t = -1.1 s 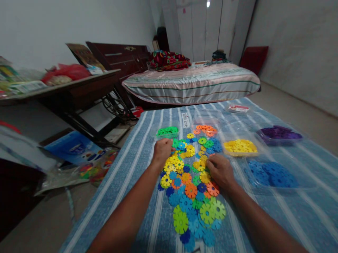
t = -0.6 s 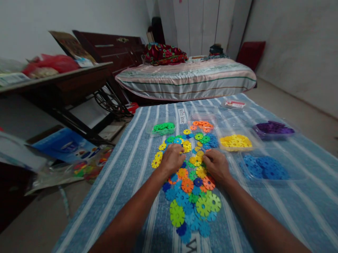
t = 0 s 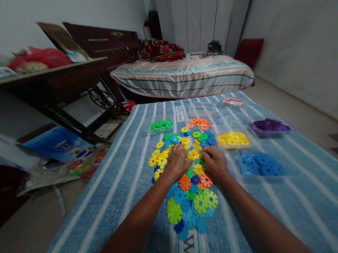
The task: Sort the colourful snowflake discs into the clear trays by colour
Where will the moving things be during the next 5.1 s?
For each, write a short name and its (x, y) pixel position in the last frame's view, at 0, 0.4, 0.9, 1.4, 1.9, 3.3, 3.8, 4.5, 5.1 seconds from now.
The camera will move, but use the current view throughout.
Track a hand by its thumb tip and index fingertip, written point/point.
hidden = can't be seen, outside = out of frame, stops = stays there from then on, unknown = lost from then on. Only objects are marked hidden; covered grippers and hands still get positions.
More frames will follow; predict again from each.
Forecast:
green snowflake disc: hidden hidden hidden hidden hidden (197, 163) (194, 165) (174, 141) hidden
left hand: (190, 161)/(188, 157) (187, 157)/(185, 161) (170, 137)/(171, 141) (178, 142)/(179, 144) (199, 163)/(197, 163) (197, 168)/(196, 162) (192, 159)/(191, 162) (172, 136)/(169, 139) (183, 154)/(183, 154)

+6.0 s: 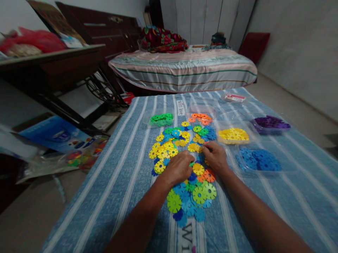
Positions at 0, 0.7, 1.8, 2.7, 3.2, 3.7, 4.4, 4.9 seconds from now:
green snowflake disc: (192, 164) (191, 165) (160, 119) hidden hidden hidden hidden hidden
left hand: (189, 167)/(193, 167) (189, 170)/(193, 164) (164, 124)/(160, 122) (193, 152)/(196, 148) (192, 158)/(195, 154) (184, 161)/(185, 163) (171, 157)/(171, 160) (171, 156)/(170, 161)

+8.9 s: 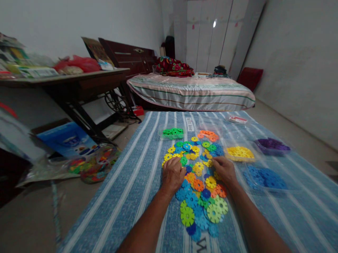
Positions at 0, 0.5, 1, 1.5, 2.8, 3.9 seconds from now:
left hand: (183, 167)/(183, 171) (183, 168)/(182, 171) (183, 168)/(183, 171) (184, 168)/(183, 172) (183, 168)/(184, 169) (189, 172)/(188, 168)

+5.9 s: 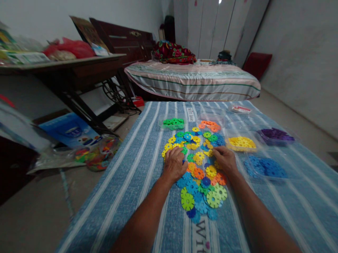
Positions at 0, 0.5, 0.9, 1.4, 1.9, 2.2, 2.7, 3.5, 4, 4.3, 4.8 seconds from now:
orange snowflake disc: (192, 167) (192, 167) (192, 167) (192, 167) (192, 167) (192, 167) (192, 164) (193, 159) (200, 138) (208, 123) hidden
left hand: (185, 162)/(186, 161) (183, 162)/(186, 162) (186, 162)/(187, 162) (190, 166)/(189, 165) (188, 165)/(189, 165) (191, 169)/(189, 165) (190, 165)/(187, 166) (186, 154)/(185, 154) (170, 149)/(170, 149) stops
right hand: (214, 150)/(211, 152) (214, 150)/(212, 152) (214, 150)/(211, 151) (213, 150)/(210, 152) (213, 150)/(211, 152) (213, 151)/(211, 153) (204, 158)/(204, 159) (197, 161)/(197, 165) (203, 140)/(203, 143) (209, 124)/(210, 125) (205, 162)/(204, 163)

